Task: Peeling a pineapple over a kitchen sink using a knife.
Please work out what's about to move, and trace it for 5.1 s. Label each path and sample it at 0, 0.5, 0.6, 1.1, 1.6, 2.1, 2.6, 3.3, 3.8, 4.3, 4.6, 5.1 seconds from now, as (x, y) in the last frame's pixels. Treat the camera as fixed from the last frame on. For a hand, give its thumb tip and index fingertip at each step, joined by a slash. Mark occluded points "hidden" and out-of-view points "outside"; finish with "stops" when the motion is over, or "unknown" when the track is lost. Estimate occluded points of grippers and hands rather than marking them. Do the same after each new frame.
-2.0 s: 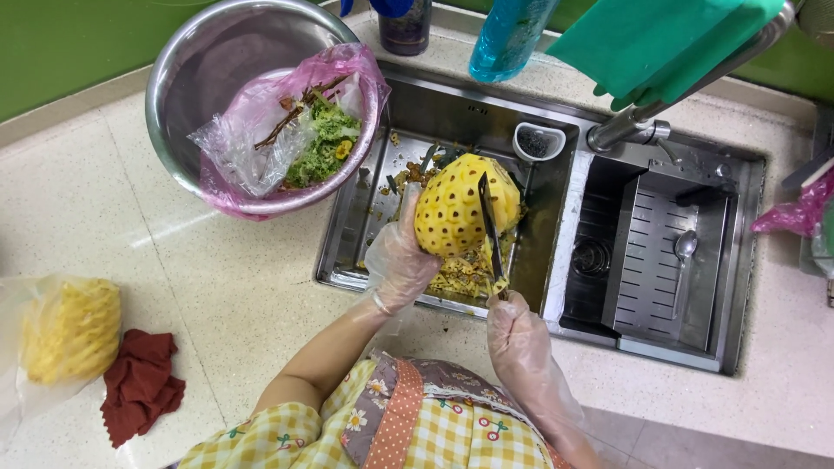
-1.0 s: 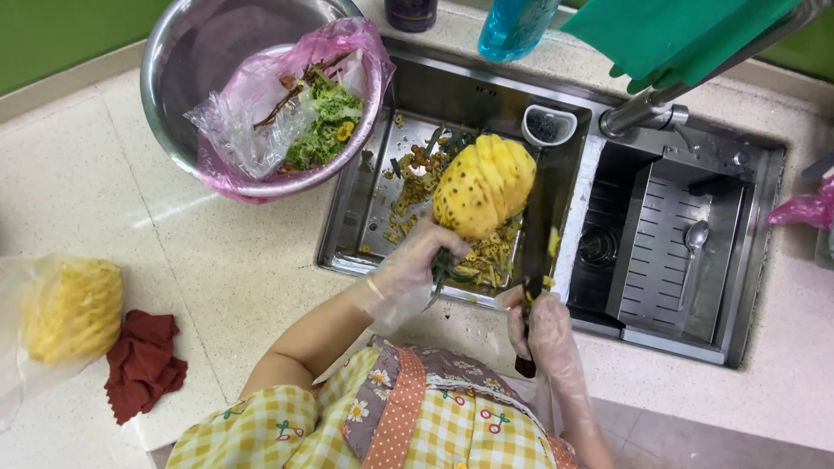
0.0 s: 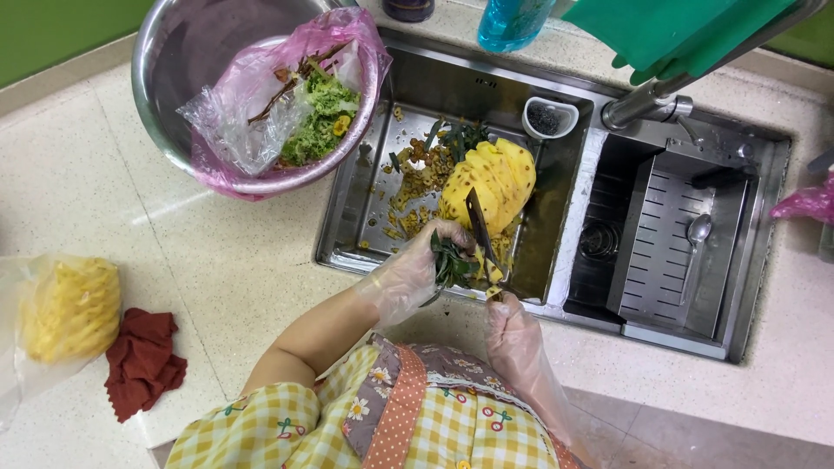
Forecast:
peeled yellow pineapple: (487, 189) (493, 200) (496, 202) (494, 196) (494, 210) (496, 207) (491, 201) (495, 218) (482, 193) (490, 213) (495, 207) (503, 245)
dark-bladed knife: (490, 263) (513, 278) (517, 284) (498, 267) (516, 265) (516, 249) (493, 224) (524, 253) (503, 252) (515, 238) (543, 237) (522, 196)
left hand: (456, 229)/(460, 240) (462, 260)/(463, 218) (460, 265)/(458, 210) (462, 262)/(456, 210) (463, 265)/(458, 203) (451, 255)/(448, 187) (457, 247)/(437, 181) (445, 259)/(445, 183) (437, 242)/(429, 168) (438, 254)/(439, 184) (450, 253)/(440, 182) (476, 305)/(483, 254)
right hand: (494, 302)/(488, 308) (531, 303)/(499, 318) (535, 305)/(501, 321) (505, 300)/(495, 312) (524, 292)/(493, 303) (531, 266)/(494, 290) (498, 255)/(497, 266) (544, 267)/(502, 291) (505, 290)/(500, 300) (516, 250)/(498, 265) (559, 239)/(512, 240) (537, 234)/(522, 220)

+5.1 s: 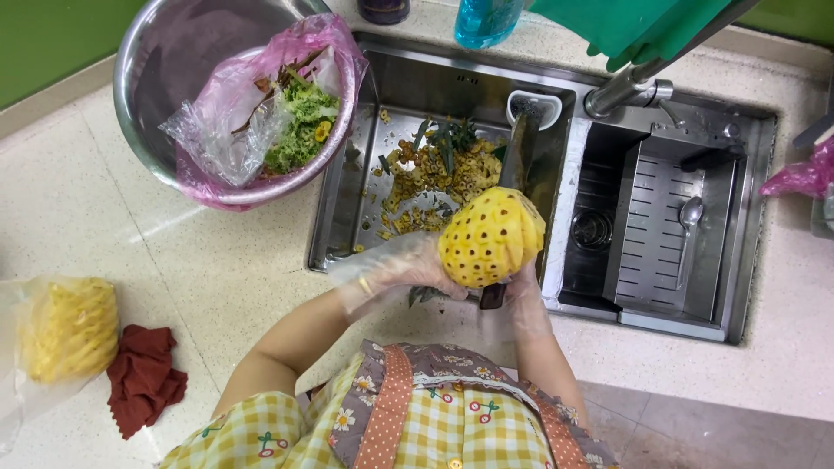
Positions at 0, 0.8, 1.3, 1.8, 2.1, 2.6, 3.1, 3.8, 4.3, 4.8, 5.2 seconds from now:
peeled yellow pineapple: (491, 238) (466, 206) (461, 190) (467, 196) (471, 206) (457, 198) (460, 192) (458, 190) (475, 200) (481, 189) (492, 201)
dark-bladed knife: (511, 189) (517, 250) (499, 246) (496, 244) (500, 218) (522, 273) (500, 252) (502, 188) (517, 241) (505, 280) (498, 246)
left hand: (468, 301)/(473, 249) (451, 245)/(439, 195) (449, 233)/(428, 185) (457, 239)/(431, 189) (449, 247)/(427, 188) (439, 237)/(418, 178) (442, 229)/(416, 174) (423, 229)/(409, 173) (455, 250)/(454, 205) (454, 236)/(456, 237) (455, 241)/(449, 247)
right hand: (528, 225)/(513, 213) (533, 266)/(490, 279) (508, 286)/(508, 274) (503, 273)/(509, 265) (509, 252)/(509, 251) (547, 279)/(495, 303) (508, 291)/(487, 291) (508, 208)/(474, 236) (525, 262)/(521, 236) (519, 299)/(485, 297) (513, 268)/(479, 282)

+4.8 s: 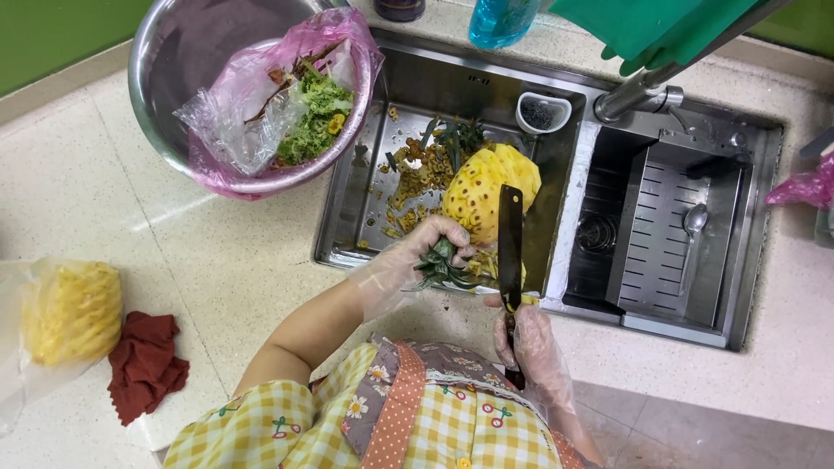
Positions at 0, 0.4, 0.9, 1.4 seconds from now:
dark-bladed knife: (511, 283) (505, 250) (492, 254) (513, 279)
left hand: (462, 238)/(463, 239) (462, 243)/(456, 249) (462, 241)/(485, 239) (454, 254)/(450, 260)
right hand: (526, 302)/(490, 300) (520, 271)/(485, 284) (496, 292)/(491, 289) (530, 296)/(500, 307)

